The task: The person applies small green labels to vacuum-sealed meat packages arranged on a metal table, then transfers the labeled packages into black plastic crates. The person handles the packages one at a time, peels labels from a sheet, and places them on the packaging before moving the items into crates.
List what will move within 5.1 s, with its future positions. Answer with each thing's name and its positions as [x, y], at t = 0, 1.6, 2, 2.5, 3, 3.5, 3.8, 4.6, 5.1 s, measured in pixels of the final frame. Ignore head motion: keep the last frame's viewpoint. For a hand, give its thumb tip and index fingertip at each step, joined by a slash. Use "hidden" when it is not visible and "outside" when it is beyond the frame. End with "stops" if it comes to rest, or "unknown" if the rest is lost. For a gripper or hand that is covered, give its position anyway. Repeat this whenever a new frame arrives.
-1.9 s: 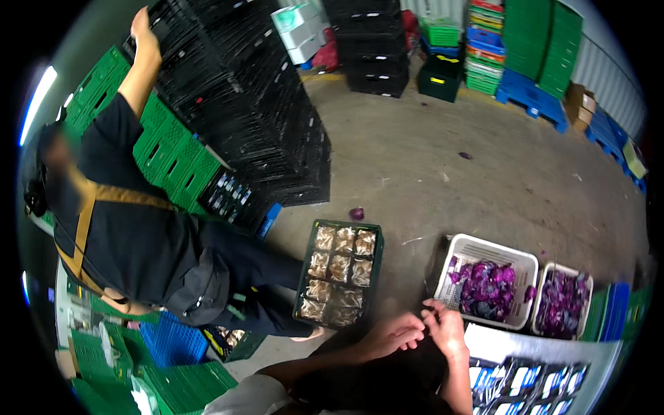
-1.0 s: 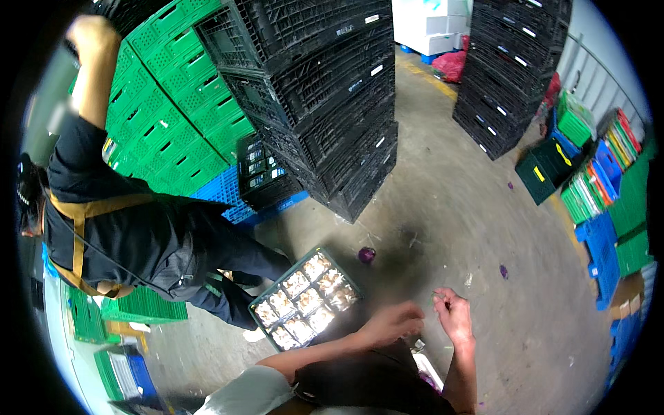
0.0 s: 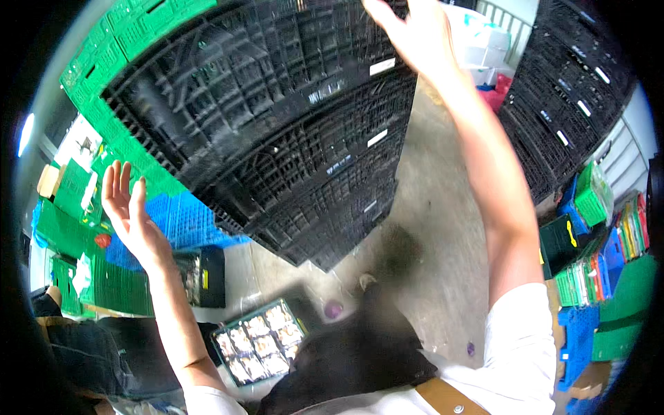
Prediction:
black plastic crate: [265, 88] [188, 367] outside outside outside outside outside outside outside
left hand: [146, 184]/[120, 167] outside outside outside outside/[406, 413] [395, 414]/[397, 410] outside/[390, 410] outside outside
right hand: [381, 4]/outside [90, 366]/[91, 351] outside outside outside outside outside outside outside

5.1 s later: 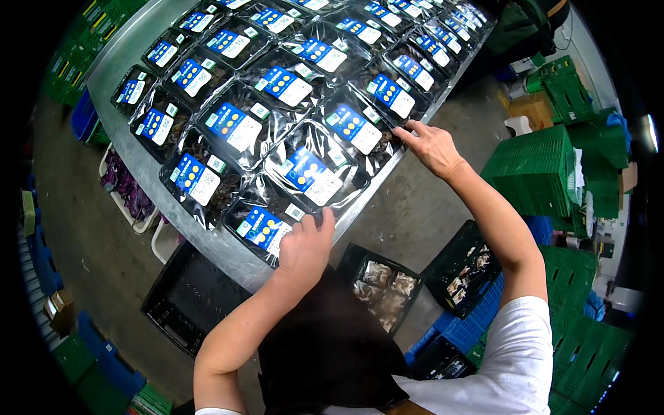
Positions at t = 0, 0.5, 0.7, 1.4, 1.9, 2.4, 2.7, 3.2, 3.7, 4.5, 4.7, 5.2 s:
sealed black food tray: [259, 226] [260, 226] [258, 228] [205, 391] [186, 336] [208, 324] stops
sealed black food tray: [311, 171] [310, 169] [309, 170] [214, 360] [196, 321] [219, 310] [217, 306] hidden hidden [225, 308] stops
sealed black food tray: [353, 124] [351, 124] [349, 124] [277, 344] [214, 305] [243, 291] stops
sealed black food tray: [392, 93] [394, 94] [392, 94] [287, 346] [216, 298] [237, 270] [257, 276] stops
sealed black food tray: [197, 178] [197, 178] [197, 178] [197, 178] [197, 178] [197, 178] [197, 178] [197, 178] [196, 179] [168, 361] [173, 399] [177, 313]
sealed black food tray: [233, 124] [233, 124] [233, 124] [233, 124] [233, 124] [233, 124] [233, 124] [233, 124] [231, 127] [159, 302] [154, 357] [179, 297]
sealed black food tray: [285, 85] [285, 85] [285, 85] [285, 85] hidden hidden hidden hidden [279, 85] [187, 287] [166, 360] [199, 272]
sealed black food tray: [322, 54] [322, 54] [322, 54] [322, 54] hidden hidden hidden hidden [323, 55] [279, 262] [203, 339] [225, 261]
left hand: [320, 236]/[326, 211] [321, 230]/[327, 205] [324, 230]/[328, 213] [205, 390]/[204, 386] [199, 341]/[198, 338] [236, 324]/[227, 316] [231, 296]/[218, 282] [205, 291]/[199, 283] [256, 190]/[246, 162] [174, 353]/[170, 342] [171, 385]/[168, 380] [193, 321]/[191, 317]
right hand: [414, 142]/[400, 131] [410, 137]/[397, 130] [408, 136]/[400, 132] [332, 367]/[324, 363] [231, 312]/[227, 309] [244, 287]/[235, 279] [258, 269]/[251, 247] [218, 331]/[210, 320] [347, 100]/[333, 85] [314, 293]/[306, 291] [224, 370]/[216, 366] [233, 286]/[227, 282]

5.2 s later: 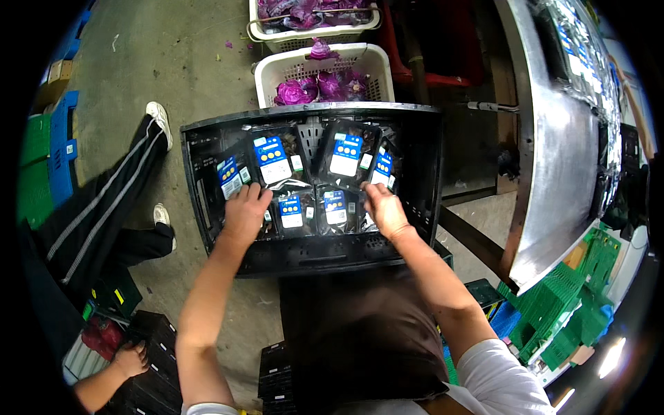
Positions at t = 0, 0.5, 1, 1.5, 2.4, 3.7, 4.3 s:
sealed black food tray: [230, 174] [242, 156] stops
sealed black food tray: [275, 158] [288, 151] stops
sealed black food tray: [382, 166] [379, 148] [384, 145] stops
sealed black food tray: [571, 49] [571, 49] [571, 49] [571, 49] [583, 56] [238, 213] hidden
sealed black food tray: [586, 62] [586, 62] [586, 62] [586, 62] [600, 91] [283, 210] [286, 215]
sealed black food tray: [607, 84] [607, 84] [607, 84] [607, 84] [601, 97] [334, 208] [335, 210]
sealed black food tray: [610, 96] [610, 96] [610, 96] [610, 96] [613, 116] [376, 204] [378, 213]
left hand: [259, 205]/[263, 197] [297, 197]/[290, 182] [341, 198]/[339, 182] [530, 88]/[528, 70] [585, 96]/[590, 98] [273, 222]/[270, 199] [315, 149]/[311, 134]
right hand: [370, 202]/[367, 192] [374, 178]/[372, 174] [381, 176]/[388, 159] [589, 177]/[599, 163] [604, 130]/[601, 124] [352, 211]/[350, 190] [410, 282]/[409, 250]

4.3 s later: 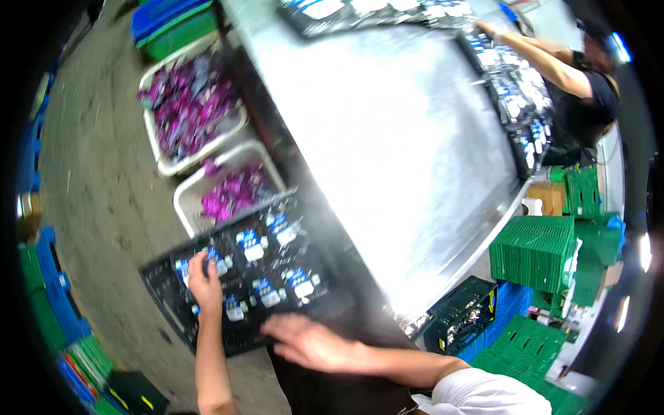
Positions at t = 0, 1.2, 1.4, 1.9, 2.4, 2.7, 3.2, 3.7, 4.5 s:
sealed black food tray: hidden [290, 5] [284, 39] [194, 358] [175, 295] [185, 276] stops
sealed black food tray: hidden [344, 1] [353, 51] [228, 345] [202, 276] [215, 261] stops
sealed black food tray: hidden [396, 2] [415, 38] [304, 348] [247, 251] [251, 243] stops
sealed black food tray: hidden [431, 8] [451, 42] [370, 333] [278, 248] [289, 228] [287, 226] [284, 230] [284, 230]
left hand: [213, 263]/[207, 253] [343, 22]/[355, 19] [332, 66]/[348, 62] [204, 381]/[208, 372] [195, 309]/[196, 304] [234, 309]/[220, 293] [207, 279]/[199, 273] [215, 269]/[199, 256] [258, 311]/[260, 308]
right hand: [284, 343]/[271, 321] [431, 25]/[427, 17] [451, 65]/[446, 55] [414, 344]/[402, 340] [282, 278]/[272, 271] [299, 278]/[293, 266] [278, 257]/[282, 251] [279, 275]/[271, 266] [308, 360]/[300, 348]

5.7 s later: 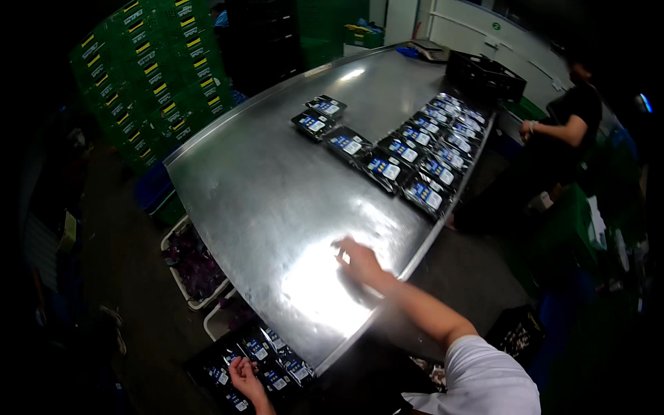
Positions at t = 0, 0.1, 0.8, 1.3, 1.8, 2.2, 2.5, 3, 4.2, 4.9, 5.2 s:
sealed black food tray: [348, 144] [348, 144] [287, 205] [279, 195] [274, 221] [269, 275] [265, 255] [265, 264] outside [238, 402] [240, 403]
sealed black food tray: [312, 122] [312, 122] [312, 122] [310, 127] [289, 188] [300, 250] [300, 250] [300, 246] [213, 395] [254, 392] [255, 393]
sealed black food tray: [326, 106] [326, 106] [326, 106] [328, 107] [316, 164] [311, 208] [311, 208] [312, 207] [247, 373] [276, 383] [276, 383]
sealed black food tray: [384, 168] [384, 168] [384, 168] [384, 168] [384, 168] [387, 169] [363, 168] [333, 167] [282, 378] [289, 367] [294, 369]
left hand: [247, 362]/[241, 357] [249, 346]/[243, 342] [292, 221]/[282, 225] [276, 220]/[268, 212] [269, 253]/[261, 241] [266, 306]/[257, 295] [297, 280]/[280, 270] [315, 280]/[299, 264] outside [266, 412]/[260, 405] [275, 401]/[268, 399]
right hand: [336, 260]/[333, 248] [338, 204]/[339, 191] [316, 155]/[321, 151] [325, 123]/[333, 118] [311, 184]/[316, 186] [372, 157]/[363, 155] [347, 157]/[340, 160] [351, 192]/[339, 184] [273, 375]/[269, 368] [303, 385]/[294, 381] [312, 391]/[309, 388]

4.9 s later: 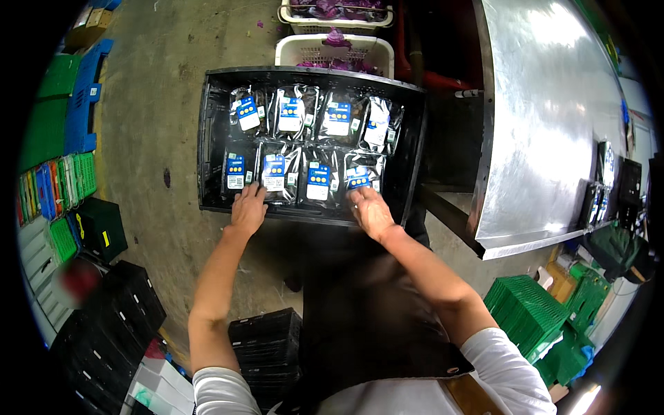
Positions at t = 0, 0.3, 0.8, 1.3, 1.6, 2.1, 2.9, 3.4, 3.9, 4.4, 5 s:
sealed black food tray: [592, 208] [592, 208] [592, 208] [592, 208] [592, 208] [574, 170] [593, 144] [587, 144] [573, 137] [545, 184] [188, 245]
sealed black food tray: [604, 207] [604, 207] [604, 207] [604, 207] [604, 207] [593, 185] [585, 153] [584, 154] [589, 156] [593, 197] [255, 205]
sealed black food tray: [605, 209] [605, 209] [605, 209] [605, 209] [596, 203] [585, 189] [577, 162] [577, 162] [577, 160] [587, 191] [371, 194]
sealed black food tray: [606, 165] [606, 165] [606, 165] [606, 165] [606, 165] [606, 165] [578, 187] [598, 186] [596, 180] [586, 237] [475, 224]
left hand: [264, 207]/[265, 191] [286, 198]/[276, 187] [300, 162]/[297, 155] [569, 171]/[567, 165] [574, 213]/[569, 199] [551, 175]/[538, 148] [543, 183]/[558, 160] [539, 177]/[555, 167] [544, 177]/[554, 173] [524, 216]/[537, 213] [228, 247]/[234, 240]
right hand: [355, 211]/[349, 197] [348, 222]/[344, 214] [404, 287]/[395, 275] [609, 202]/[614, 202] [599, 199]/[600, 205] [590, 195]/[587, 193] [580, 198]/[578, 200] [578, 209]/[582, 198] [575, 197]/[576, 189] [584, 224]/[589, 220] [420, 236]/[415, 226]

